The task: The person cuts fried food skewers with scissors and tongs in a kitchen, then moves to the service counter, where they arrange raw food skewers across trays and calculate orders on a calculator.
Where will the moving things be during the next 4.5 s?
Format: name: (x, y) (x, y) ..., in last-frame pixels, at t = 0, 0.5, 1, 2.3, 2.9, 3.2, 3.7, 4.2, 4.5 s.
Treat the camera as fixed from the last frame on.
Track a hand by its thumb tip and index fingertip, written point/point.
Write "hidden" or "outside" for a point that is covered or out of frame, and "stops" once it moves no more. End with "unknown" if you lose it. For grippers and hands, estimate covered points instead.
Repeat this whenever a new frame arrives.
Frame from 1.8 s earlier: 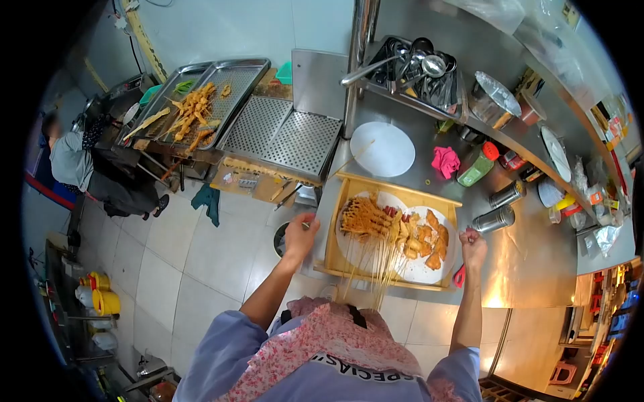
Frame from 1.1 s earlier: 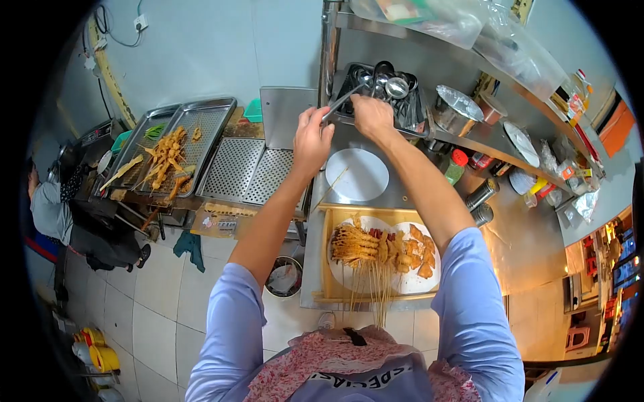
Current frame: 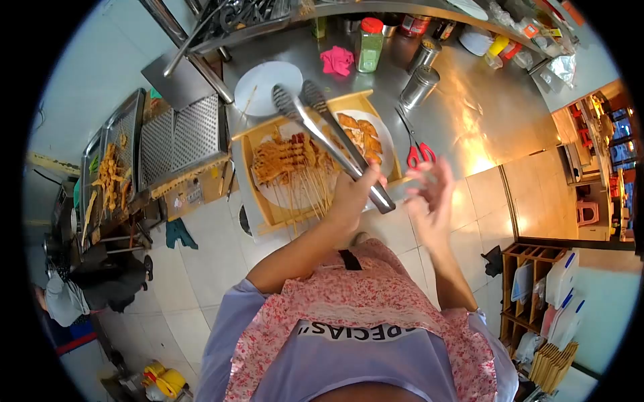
metal serving tongs: (337, 144) (422, 132) (414, 155) (401, 141) (388, 135) (385, 130) (376, 140) (396, 144) (377, 144)
fried cutlet end piece: (346, 121) (346, 121) (346, 121) (346, 121) (344, 122) (343, 125) (321, 138) stops
left hand: (378, 164)/(379, 165) (382, 207)/(375, 180) (341, 183)/(339, 176) (330, 200)/(326, 189) stops
right hand: (408, 197)/(441, 158) (423, 157)/(427, 149) (415, 162)/(415, 142) (401, 145)/(402, 135) (384, 143)/(384, 127) (385, 136)/(383, 126) (373, 145)/(371, 133) (397, 148)/(396, 140) (382, 148)/(381, 138)

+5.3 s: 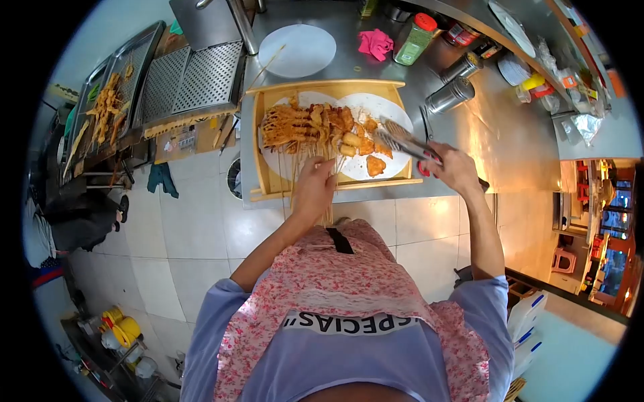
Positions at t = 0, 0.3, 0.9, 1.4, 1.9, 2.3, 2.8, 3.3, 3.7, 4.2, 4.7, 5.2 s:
metal serving tongs: (428, 153) (433, 163) (427, 150) (429, 179) (415, 149) (432, 171) (428, 153) (427, 145) (419, 149) (411, 155) (394, 144) (401, 142)
triangular fried cutlet piece: (375, 166) (375, 166) (375, 166) (383, 159) (380, 157) (379, 157) (373, 129) (363, 124) hidden hidden hidden hidden
oblong fried cutlet piece: (383, 149) (387, 141) (366, 137) (366, 137) (366, 137) (366, 137) hidden hidden hidden hidden hidden hidden
skewer of golden fried buns: (349, 145) (350, 146) (350, 145) (350, 146) (350, 146) (350, 145) (350, 146) (353, 147) (343, 137) (312, 121) (346, 123) (354, 127)
left hand: (333, 177)/(332, 163) (339, 181)/(342, 166) (336, 183)/(339, 168) (338, 181)/(342, 168) (338, 179)/(340, 165) (339, 181)/(343, 168) (346, 180)/(344, 176) (351, 175)/(348, 176) (341, 174)/(343, 169) (329, 149)/(326, 145) (350, 155)/(350, 150) (357, 165)/(352, 159)
right hand: (429, 163)/(431, 146) (436, 166)/(439, 161) (422, 159)/(424, 139) (428, 186)/(429, 168) (418, 159)/(422, 140) (430, 181)/(430, 161) (432, 163)/(432, 147) (426, 154)/(425, 137) (418, 155)/(419, 138) (410, 162)/(417, 145) (403, 159)/(410, 145) (404, 158)/(414, 144)

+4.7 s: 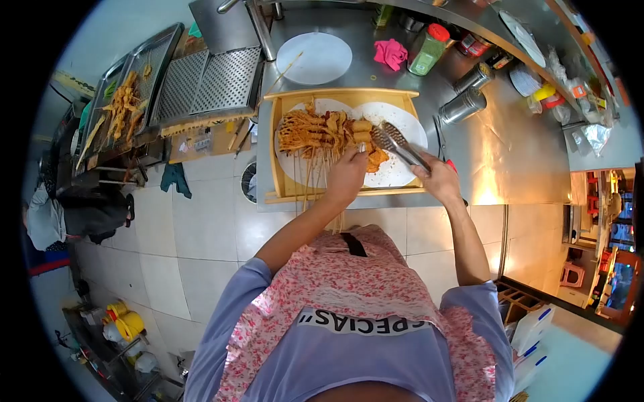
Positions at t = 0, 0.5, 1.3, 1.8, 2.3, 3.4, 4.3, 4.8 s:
metal serving tongs: (408, 153) (414, 151) (387, 81) (364, 69) (358, 65) (365, 67) stops
left hand: (364, 162)/(364, 157) (371, 172)/(366, 167) (248, 195)/(248, 188) (238, 219)/(238, 213) (251, 233)/(250, 227) (185, 246)/(186, 240) (179, 216)/(181, 209) (361, 280)/(385, 253)
right hand: (415, 168)/(422, 154) (417, 166)/(427, 153) (388, 89)/(395, 77) (366, 78)/(373, 59) (372, 73)/(368, 53) (271, 159)/(270, 129) (335, 276)/(342, 278) (419, 267)/(432, 252)

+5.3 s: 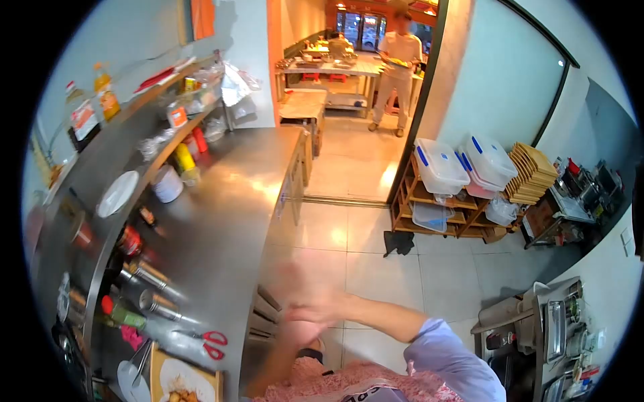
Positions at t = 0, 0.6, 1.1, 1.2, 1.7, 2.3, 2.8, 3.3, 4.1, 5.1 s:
steel tray of raw skewers: (396, 62) (396, 62) (396, 62) (396, 62) (396, 62) (396, 62) (396, 62) (396, 62) (396, 62) (370, 70)
left hand: (315, 306)/(319, 291) (313, 139)/(323, 141) (316, 123)/(320, 123) (317, 118)/(320, 118) (353, 80)/(355, 80) (358, 78)/(359, 78) (377, 52)/(379, 58) (369, 56)/(369, 61) (361, 62)/(359, 67) (344, 63)/(343, 64)
right hand: (300, 298)/(289, 274) (394, 214)/(396, 216) (374, 133)/(375, 137) (374, 125)/(375, 127) (392, 112)/(391, 116) (409, 67)/(408, 70) (406, 60)/(406, 63) (398, 64)/(397, 66) (386, 70)/(386, 71) (384, 70)/(383, 71)

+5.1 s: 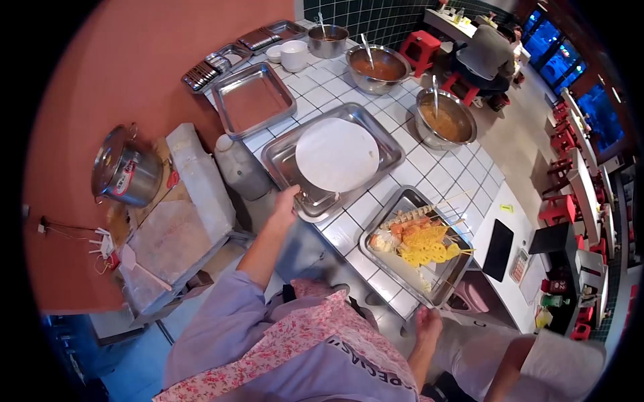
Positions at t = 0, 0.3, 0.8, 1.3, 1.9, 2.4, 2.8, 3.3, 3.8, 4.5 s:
steel tray of raw skewers: (417, 245) (416, 247) (424, 250) (422, 254) (416, 251) (417, 244) (403, 232) (379, 207) (374, 208) (374, 197)
steel tray with round white paper liner: (333, 161) (269, 134) (184, 188) (186, 226) hidden hidden hidden hidden hidden (199, 201)
left hand: (298, 187)/(298, 186) (248, 180)/(249, 178) (202, 210)/(203, 207) (205, 227)/(210, 226) (332, 193)/(336, 191) (390, 203)/(390, 213) (387, 169)/(389, 182) (390, 143)/(387, 142) (323, 177)/(323, 178) (339, 169)/(342, 174)
right hand: (435, 310)/(432, 306) (431, 306)/(431, 303) (424, 303)/(423, 301) (429, 299)/(428, 300) (439, 309)/(443, 308) (449, 299)/(456, 301) (420, 290)/(430, 296) (362, 260)/(351, 267) (421, 266)/(430, 265) (397, 252)/(401, 251)

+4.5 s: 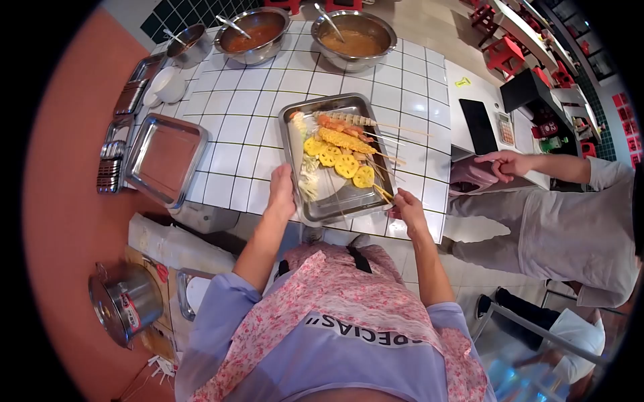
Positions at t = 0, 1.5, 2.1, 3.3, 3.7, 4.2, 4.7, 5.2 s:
steel tray of raw skewers: (337, 158) (284, 147) stops
steel tray with round white paper liner: (197, 295) (198, 304) (206, 297) (184, 291) (196, 173) (451, 146) (417, 140) (410, 136)
bunch of yellow lotus root skewers: (340, 162) (340, 162) (340, 162) (340, 162) (340, 162) (340, 162) (278, 149) (280, 148)
pale ridged raw food skewer: (349, 119) (349, 119) (349, 119) (349, 119) (349, 119) (349, 119) (349, 119) (311, 114)
left hand: (287, 163)/(293, 164) (230, 299)/(237, 300) (230, 294)/(232, 293) (217, 318)/(219, 313) (197, 254)/(201, 246) (345, 193)/(351, 188) (312, 176)/(312, 171) (291, 187)/(296, 183)
right hand: (395, 198)/(396, 191) (317, 190)/(318, 204) (344, 180)/(339, 186) (354, 138)/(353, 140) (336, 164)/(329, 161) (484, 163)/(477, 163) (450, 142)/(458, 140) (328, 149)/(331, 154)

